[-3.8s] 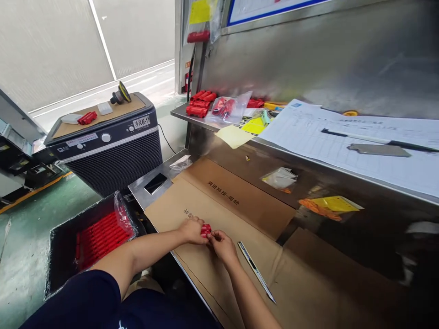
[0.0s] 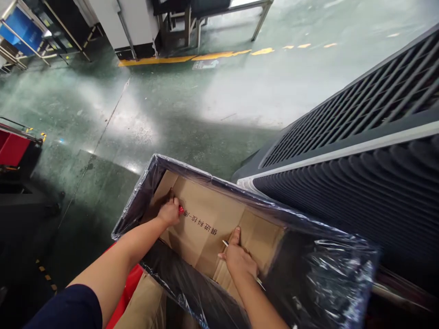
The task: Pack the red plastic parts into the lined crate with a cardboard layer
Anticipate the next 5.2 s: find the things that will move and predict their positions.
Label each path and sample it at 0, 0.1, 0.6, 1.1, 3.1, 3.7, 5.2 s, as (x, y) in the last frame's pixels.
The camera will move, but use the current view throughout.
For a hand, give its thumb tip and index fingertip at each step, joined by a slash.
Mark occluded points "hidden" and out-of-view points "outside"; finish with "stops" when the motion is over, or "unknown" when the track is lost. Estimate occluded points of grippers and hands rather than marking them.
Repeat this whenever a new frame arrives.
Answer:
red plastic part: (181, 210) (181, 209) (180, 240) hidden hidden hidden hidden
slim utility knife: (228, 246) (229, 245) (214, 237) hidden hidden hidden hidden
left hand: (177, 216)/(177, 204) (176, 215)/(177, 203) (195, 243)/(200, 242) unknown
right hand: (219, 247)/(230, 242) (219, 247)/(230, 241) (204, 235)/(209, 227) unknown

